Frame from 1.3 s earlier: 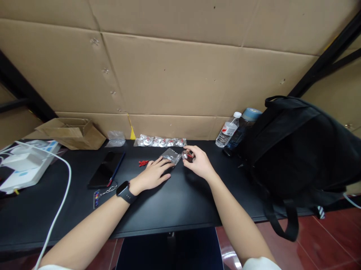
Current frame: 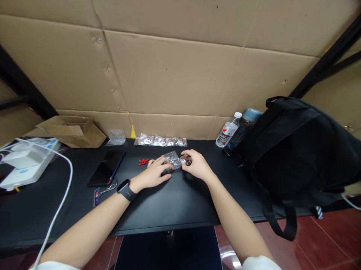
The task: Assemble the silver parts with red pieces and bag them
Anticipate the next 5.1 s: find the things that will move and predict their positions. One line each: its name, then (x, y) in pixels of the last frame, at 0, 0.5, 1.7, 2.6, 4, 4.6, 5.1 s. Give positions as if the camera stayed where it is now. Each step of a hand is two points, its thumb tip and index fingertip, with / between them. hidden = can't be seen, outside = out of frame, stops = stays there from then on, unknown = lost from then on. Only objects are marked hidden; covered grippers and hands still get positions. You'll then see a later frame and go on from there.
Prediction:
silver wheel assembly with red axle: (186, 160) (184, 165) (176, 165) (174, 158) (172, 159) (173, 162) (173, 164)
left hand: (170, 175)/(174, 170) (170, 179)/(178, 172) (169, 181)/(178, 175) (169, 182)/(177, 176) (163, 160)/(162, 163) (165, 162)/(164, 165) (165, 164)/(169, 162)
right hand: (185, 165)/(181, 156) (182, 172)/(182, 168) (179, 168)/(181, 165) (178, 160)/(181, 159) (179, 159)/(178, 163) (179, 162)/(180, 163) (178, 169)/(171, 163)

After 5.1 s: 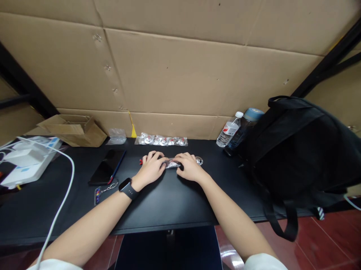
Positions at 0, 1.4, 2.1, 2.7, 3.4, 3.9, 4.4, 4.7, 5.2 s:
clear plastic bag: (173, 164) (172, 159) (173, 160) (185, 145) (182, 141) stops
silver wheel assembly with red axle: (173, 164) (173, 158) (175, 159) (186, 146) (182, 141) stops
small red plastic piece: hidden hidden hidden hidden hidden (147, 160) (161, 164) (168, 169) (166, 168)
left hand: (165, 164)/(169, 161) (166, 162)/(167, 163) (167, 162)/(168, 164) (168, 162)/(167, 167) (142, 155)/(143, 156) (143, 160)/(143, 161) (157, 162)/(158, 164) (164, 168)/(170, 168) (166, 166)/(165, 168)
right hand: (178, 168)/(172, 162) (180, 161)/(175, 154) (180, 162)/(173, 154) (190, 150)/(190, 142) (189, 142)/(189, 140) (196, 167)/(193, 156) (197, 165)/(193, 157) (196, 164)/(191, 157) (192, 165)/(187, 157)

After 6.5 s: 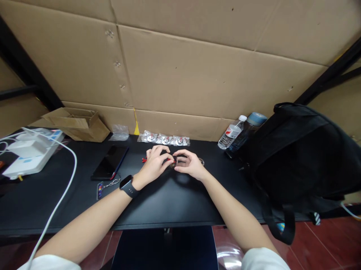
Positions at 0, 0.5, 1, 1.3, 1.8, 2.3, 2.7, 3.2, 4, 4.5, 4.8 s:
silver disc: (175, 160) (173, 159) (173, 157) (172, 155) (177, 162) (176, 168) stops
silver disc: (201, 161) (201, 161) (201, 161) (201, 161) (201, 161) (200, 161) (200, 162) (199, 162) (184, 145) (184, 151) (183, 150)
small red plastic piece: hidden hidden hidden hidden hidden hidden (147, 157) (149, 158) (171, 142) (173, 149) (175, 152)
left hand: (172, 160)/(172, 161) (171, 159)/(171, 160) (170, 158)/(171, 159) (170, 157)/(171, 154) (172, 170)/(177, 162) (165, 165)/(170, 161) (148, 160)/(150, 157) (148, 157)/(150, 159) (172, 146)/(172, 138) (176, 152)/(172, 146) (178, 155)/(174, 153)
right hand: (176, 170)/(176, 155) (173, 166)/(176, 158) (172, 161)/(173, 162) (171, 159)/(172, 161) (180, 160)/(180, 161) (182, 162)/(183, 163) (201, 167)/(200, 160) (197, 165)/(196, 160) (187, 147)/(189, 143) (179, 155)/(182, 149) (180, 154)/(183, 148)

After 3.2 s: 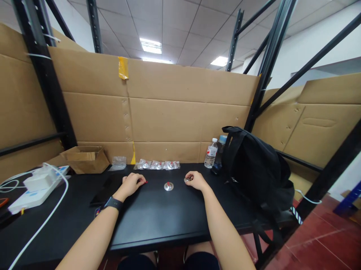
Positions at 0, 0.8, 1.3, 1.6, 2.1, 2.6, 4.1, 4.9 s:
silver disc: (188, 180) (173, 165) (172, 169) (171, 168) (169, 169) (168, 168) (167, 170) (169, 175)
small red plastic piece: (144, 182) (162, 165) (164, 170) (166, 172) (167, 170) (167, 169) (166, 171) (171, 173)
left hand: (143, 182)/(144, 183) (163, 167)/(163, 161) (167, 172)/(164, 168) (169, 174)/(165, 174) (166, 171)/(168, 171) (166, 170)/(167, 169) (165, 170)/(166, 170) (170, 178)/(171, 171)
right hand: (187, 184)/(186, 180) (176, 166)/(177, 163) (168, 172)/(171, 168) (170, 171)/(172, 167) (170, 172)/(172, 168) (170, 171)/(171, 167) (167, 170)/(167, 169) (171, 172)/(171, 174)

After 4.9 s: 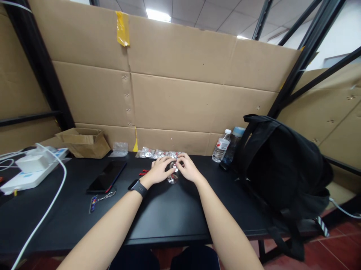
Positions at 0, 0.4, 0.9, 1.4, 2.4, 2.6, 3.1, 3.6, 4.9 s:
silver disc: (172, 178) (172, 178) (173, 179) (170, 171) (171, 162) (171, 163) (173, 163) (173, 164) (187, 160)
silver disc: (174, 167) (178, 169) (178, 171) (179, 171) (174, 162) (173, 163) (175, 163) (175, 164) (189, 160)
small red plastic piece: (172, 177) (172, 177) (173, 177) (169, 169) hidden hidden (172, 163) (170, 165) hidden
small red plastic piece: (176, 164) (180, 166) (180, 169) (181, 169) hidden hidden (178, 163) (178, 165) (191, 160)
clear plastic bag: hidden hidden hidden hidden hidden hidden (118, 149) (119, 149) (174, 165)
left hand: (175, 170)/(176, 162) (175, 171)/(175, 169) (173, 175)/(173, 179) (166, 167)/(168, 171) (169, 161)/(170, 163) (169, 162)/(170, 165) (165, 162)/(165, 164) (128, 160)/(130, 156) (173, 178)/(180, 167)
right hand: (177, 164)/(176, 165) (181, 164)/(180, 166) (181, 171)/(179, 171) (183, 168)/(181, 170) (172, 161)/(173, 156) (171, 163)/(172, 157) (170, 168)/(171, 159) (171, 169)/(171, 160) (184, 162)/(184, 155)

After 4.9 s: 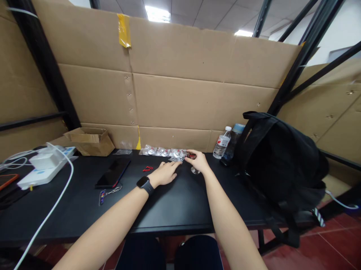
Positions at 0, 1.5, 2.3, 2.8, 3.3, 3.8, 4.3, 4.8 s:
silver disc: (188, 156) (186, 160) (187, 166) (181, 167) (178, 165) (177, 162) (176, 164) (175, 160)
silver disc: (191, 156) (188, 160) (189, 165) (183, 167) (180, 165) (178, 162) (178, 164) (177, 160)
small red plastic piece: (192, 156) (190, 160) (189, 164) (184, 166) (180, 164) (179, 163) (178, 163) hidden
left hand: (176, 173)/(182, 163) (174, 176)/(172, 173) (176, 179)/(180, 173) (175, 180)/(181, 173) (175, 180)/(182, 174) (173, 179)/(179, 176) (171, 170)/(174, 166) (170, 162)/(170, 163)
right hand: (186, 158)/(185, 151) (183, 166)/(182, 157) (186, 173)/(187, 169) (183, 171)/(181, 167) (180, 167)/(184, 164) (178, 162)/(181, 159) (185, 164)/(182, 161) (183, 162)/(182, 163)

